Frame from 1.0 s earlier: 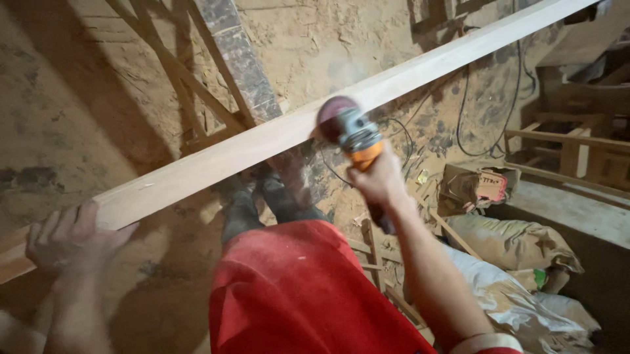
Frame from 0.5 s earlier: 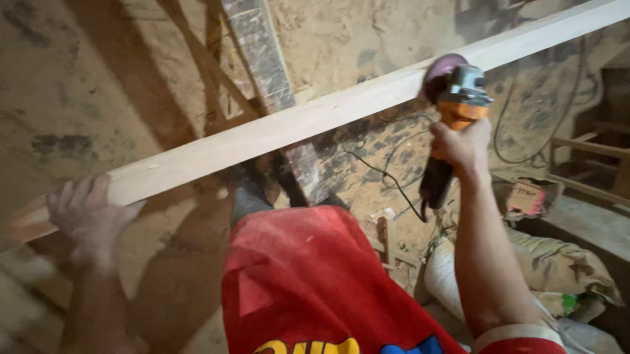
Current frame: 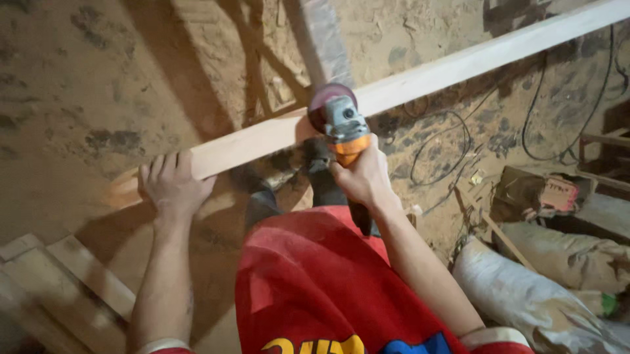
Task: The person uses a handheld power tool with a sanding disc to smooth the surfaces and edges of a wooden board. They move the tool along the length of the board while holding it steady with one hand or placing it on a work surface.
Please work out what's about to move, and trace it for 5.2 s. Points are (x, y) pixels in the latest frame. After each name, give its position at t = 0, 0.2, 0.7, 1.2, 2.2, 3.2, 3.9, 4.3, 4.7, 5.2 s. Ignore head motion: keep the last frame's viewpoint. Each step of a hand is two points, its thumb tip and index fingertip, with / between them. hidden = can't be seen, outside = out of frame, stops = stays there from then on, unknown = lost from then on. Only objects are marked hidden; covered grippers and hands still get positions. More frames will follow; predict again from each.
orange angle grinder with sanding disc: (348, 138) (303, 164) (238, 215) (353, 172) (184, 147) (124, 215) (112, 231) (179, 221) (113, 241) (210, 202)
long pale wooden board: (369, 98) (344, 121) (329, 146) (372, 131) (293, 87) (301, 121) (313, 120) (315, 121) (304, 112) (306, 112)
left hand: (210, 169)/(189, 161) (161, 194)/(140, 184) (136, 220)/(110, 203) (146, 212)/(124, 197) (111, 160)/(104, 144) (117, 176)/(112, 154) (120, 176)/(118, 155) (119, 176)/(113, 153) (116, 170)/(113, 151) (115, 167)/(111, 150)
right hand: (335, 162)/(361, 143) (293, 189)/(319, 166) (241, 243)/(261, 215) (344, 201)/(364, 177) (169, 176)/(202, 156) (108, 246)/(145, 220) (111, 264)/(142, 230) (170, 252)/(195, 227) (107, 269)/(137, 237) (193, 231)/(223, 213)

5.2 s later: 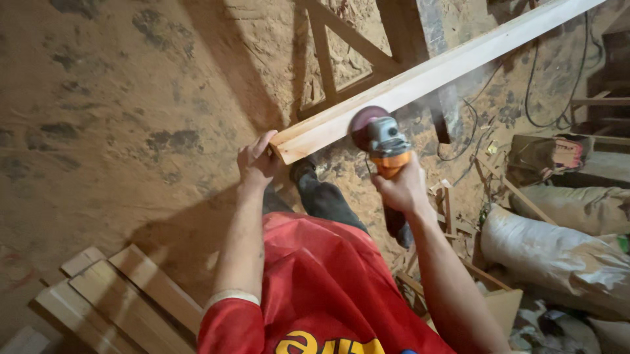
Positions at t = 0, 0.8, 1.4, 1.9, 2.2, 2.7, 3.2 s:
orange angle grinder with sanding disc: (388, 149) (421, 139) (471, 102) (327, 148) (307, 171) (471, 104) (457, 124)
long pale wooden board: (436, 72) (466, 67) (429, 84) (425, 74) (439, 77) (437, 61) (388, 48)
left hand: (278, 145)/(276, 130) (283, 151)/(276, 132) (249, 174)/(243, 154) (252, 151)/(245, 134) (273, 149)/(261, 133) (253, 150)/(249, 130) (290, 164)/(285, 158)
right hand: (377, 175)/(398, 156) (409, 161)/(421, 144) (451, 124)/(461, 116) (326, 174)/(345, 148) (321, 194)/(334, 170) (453, 121)/(469, 110) (443, 134)/(447, 124)

